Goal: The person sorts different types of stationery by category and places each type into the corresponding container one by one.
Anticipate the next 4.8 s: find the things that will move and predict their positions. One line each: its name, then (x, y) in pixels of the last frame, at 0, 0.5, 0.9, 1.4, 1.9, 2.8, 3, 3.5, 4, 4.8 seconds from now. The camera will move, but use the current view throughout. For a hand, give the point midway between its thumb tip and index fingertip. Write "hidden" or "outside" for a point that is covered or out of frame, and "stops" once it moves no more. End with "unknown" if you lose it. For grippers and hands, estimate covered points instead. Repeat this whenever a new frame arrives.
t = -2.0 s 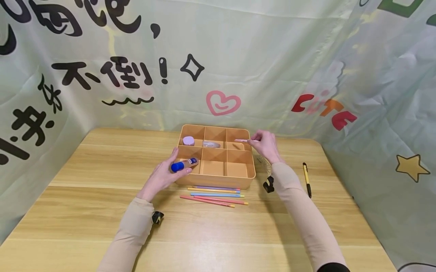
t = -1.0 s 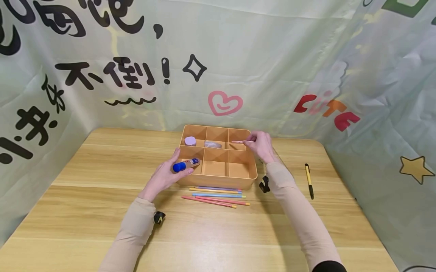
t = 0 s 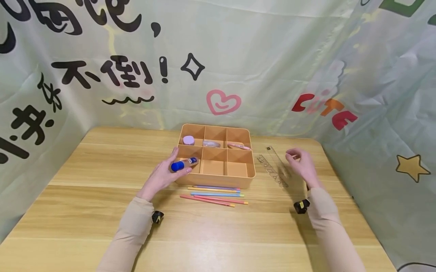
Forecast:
yellow and black pen: (307, 180) (307, 180) (307, 180) (307, 180) (308, 180) (307, 180) (308, 180) (305, 177) (305, 166) (303, 149)
right hand: (291, 153) (309, 165) (312, 171) (311, 170) (309, 170) (310, 168) (312, 169) (313, 162) (316, 150) (321, 135)

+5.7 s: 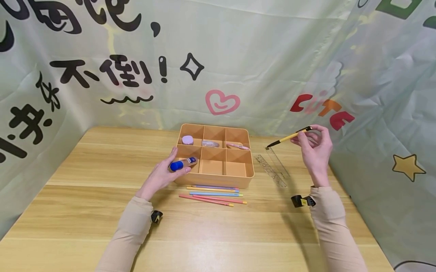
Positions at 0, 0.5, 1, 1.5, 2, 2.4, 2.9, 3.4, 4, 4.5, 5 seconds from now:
yellow and black pen: (289, 137) (274, 133) (262, 131) (253, 131) (247, 134) (245, 136) (242, 139) (241, 141) (242, 144) stops
right hand: (308, 129) (291, 129) (277, 128) (266, 128) (260, 131) (257, 134) (254, 137) (253, 141) (254, 145) (254, 146) (258, 148)

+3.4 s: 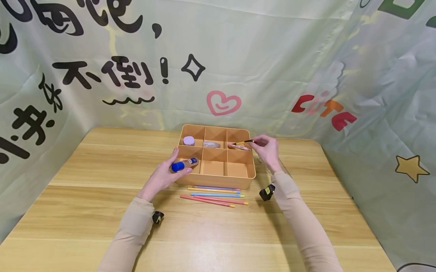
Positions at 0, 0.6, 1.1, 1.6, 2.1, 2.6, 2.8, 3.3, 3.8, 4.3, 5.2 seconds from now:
clear stencil ruler: (263, 163) (263, 163) (263, 163) (263, 163) (263, 163) (263, 163) (263, 163) (263, 163) (263, 163) (271, 172) (271, 171)
right hand: (254, 142) (255, 146) (256, 147) (259, 148) (265, 150) (273, 154) (276, 157) (276, 161) (273, 165) (273, 167) (273, 170)

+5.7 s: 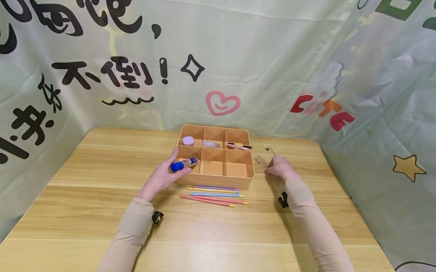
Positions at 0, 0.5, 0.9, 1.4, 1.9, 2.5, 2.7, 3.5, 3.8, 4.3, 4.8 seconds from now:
clear stencil ruler: (268, 171) (269, 173) (266, 171) (272, 163) (275, 154) (280, 147) (276, 146) (252, 153) (245, 158) (239, 160) (239, 160)
right hand: (271, 171) (271, 170) (271, 168) (278, 161) (280, 158) (285, 150) (282, 148) (258, 156) (254, 158) (259, 162) (271, 163)

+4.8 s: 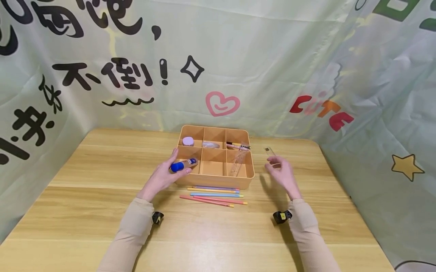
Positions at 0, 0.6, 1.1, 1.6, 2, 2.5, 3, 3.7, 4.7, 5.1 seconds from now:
clear straight ruler: (273, 156) (274, 158) (268, 160) (270, 162) (269, 162) (267, 162) (272, 161) (276, 159) (278, 149) (268, 148)
right hand: (271, 163) (270, 170) (276, 170) (284, 176) (284, 179) (283, 178) (291, 171) (297, 168) (300, 157) (290, 149)

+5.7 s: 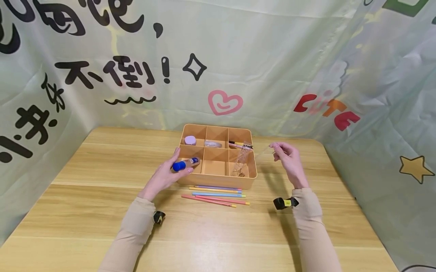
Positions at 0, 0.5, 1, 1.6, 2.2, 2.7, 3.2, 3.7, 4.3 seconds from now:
clear straight ruler: (255, 156) (248, 159) (243, 159) stops
right hand: (275, 146) (266, 148) (265, 148) (261, 158) (260, 159) (260, 164) (248, 183) (255, 170) (255, 168)

